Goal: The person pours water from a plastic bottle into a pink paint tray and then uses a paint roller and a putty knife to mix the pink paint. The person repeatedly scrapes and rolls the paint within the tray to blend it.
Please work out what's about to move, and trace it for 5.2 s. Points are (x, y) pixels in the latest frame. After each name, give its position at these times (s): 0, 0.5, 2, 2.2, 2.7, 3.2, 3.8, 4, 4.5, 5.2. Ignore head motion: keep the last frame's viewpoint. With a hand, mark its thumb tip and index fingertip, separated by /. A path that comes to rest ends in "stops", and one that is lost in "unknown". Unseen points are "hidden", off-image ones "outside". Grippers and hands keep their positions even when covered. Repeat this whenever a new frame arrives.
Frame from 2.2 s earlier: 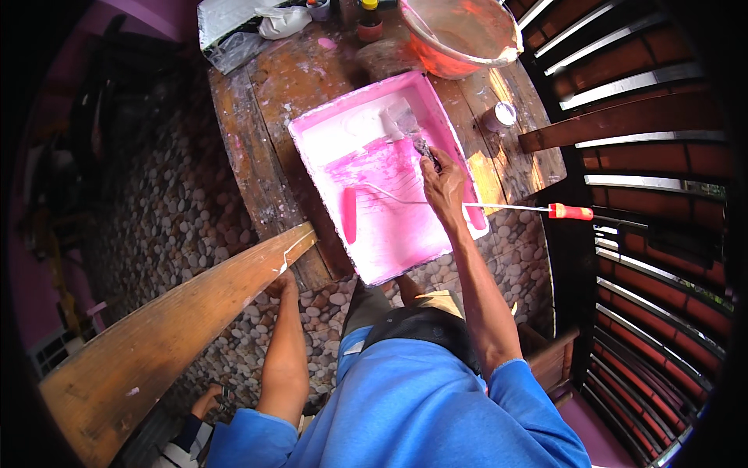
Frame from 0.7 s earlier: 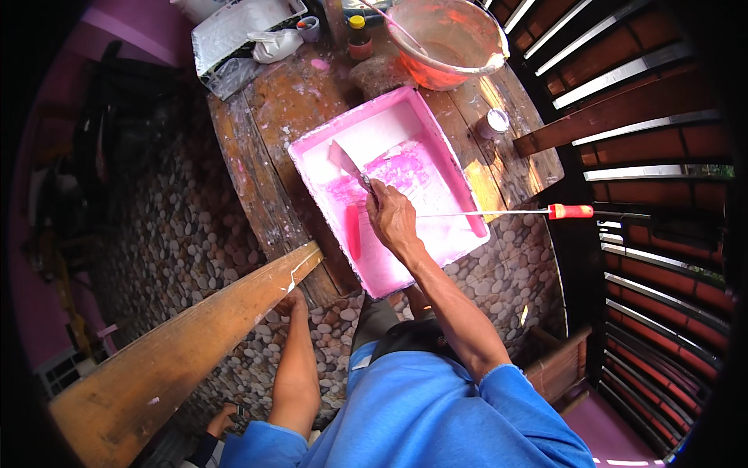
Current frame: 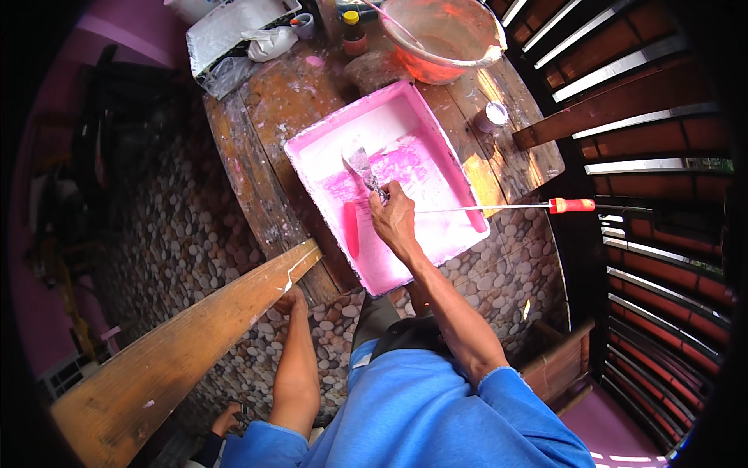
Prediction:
metal putty knife with dark handle: (367, 175) (381, 167) (405, 153) (394, 152) (389, 153) (420, 154) (422, 160) (398, 164) (381, 166) (342, 170)
left hand: (281, 274)/(277, 287) (282, 271)/(278, 286) (278, 271)/(281, 289) (277, 271)/(280, 289) (275, 273)/(280, 289) (273, 273)/(279, 288) (323, 286)/(317, 286) (356, 273)/(355, 263) unknown
right hand: (370, 194)/(379, 194) (384, 187)/(390, 187) (408, 167)/(410, 165) (404, 167)/(405, 166) (407, 166)/(407, 164) (421, 169)/(423, 167) (424, 175)/(433, 167) (415, 183)/(421, 177) (391, 182)/(397, 178) (361, 186)/(363, 177)

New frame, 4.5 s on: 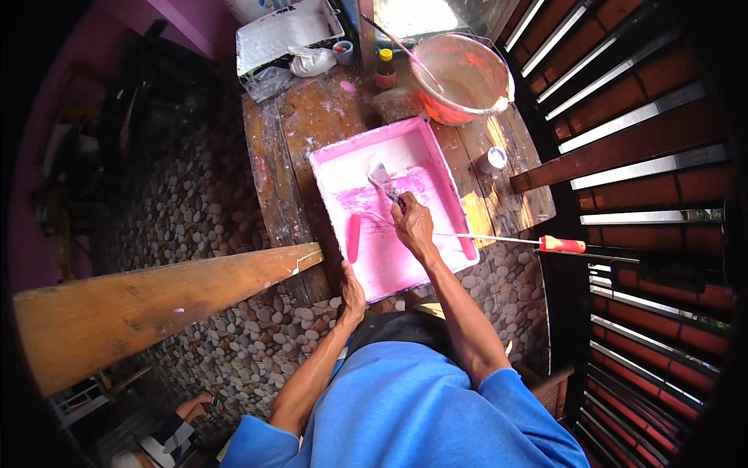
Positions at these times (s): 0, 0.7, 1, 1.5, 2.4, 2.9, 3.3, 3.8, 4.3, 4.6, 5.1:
metal putty knife with dark handle: (388, 188) (354, 186) (374, 182) (419, 172) (425, 177) (376, 189) (357, 190) (374, 186) (422, 181) (411, 182) (408, 176)
right hand: (395, 204)/(400, 202) (369, 203)/(371, 195) (378, 203)/(383, 198) (421, 194)/(427, 189) (426, 189)/(431, 185) (390, 203)/(392, 194) (374, 205)/(376, 196) (387, 209)/(390, 200) (431, 199)/(435, 190) (424, 199)/(429, 190) (414, 190)/(419, 184)

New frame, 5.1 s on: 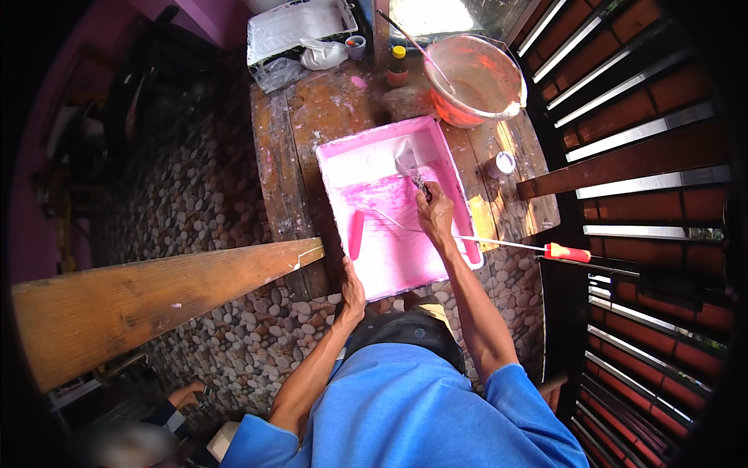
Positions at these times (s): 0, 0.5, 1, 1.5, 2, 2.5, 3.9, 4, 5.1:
metal putty knife with dark handle: (415, 175) (393, 180) (375, 184) (439, 177) (413, 180) (382, 188) (359, 190) (366, 189) (411, 177)
right hand: (420, 191)/(425, 184) (394, 194)/(398, 189) (378, 199)/(381, 193) (436, 194)/(441, 187) (419, 199)/(423, 192) (398, 200)/(401, 193) (368, 214)/(371, 203) (375, 212)/(379, 202) (422, 191)/(427, 183)

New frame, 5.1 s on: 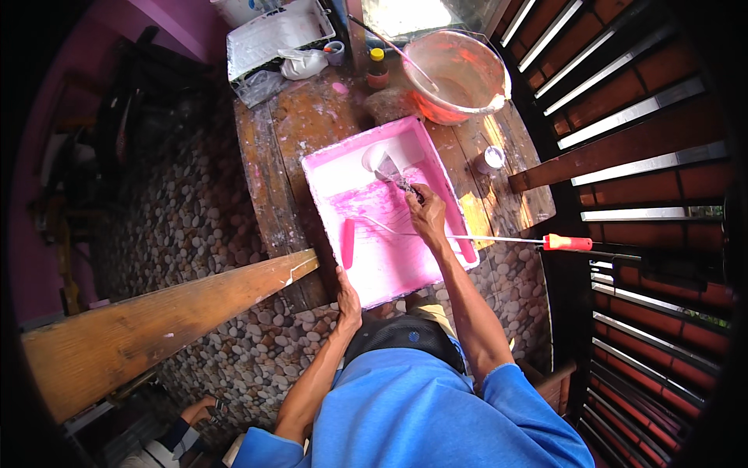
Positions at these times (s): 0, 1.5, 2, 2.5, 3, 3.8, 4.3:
metal putty knife with dark handle: (399, 180) (354, 197) (401, 185) (414, 184) (412, 190) (415, 203) (415, 203)
right hand: (411, 193)/(415, 185) (359, 205)/(362, 198) (411, 201)/(416, 192) (412, 204)/(415, 196) (422, 215)/(433, 214) (458, 250)/(464, 248) (419, 340)/(424, 342)

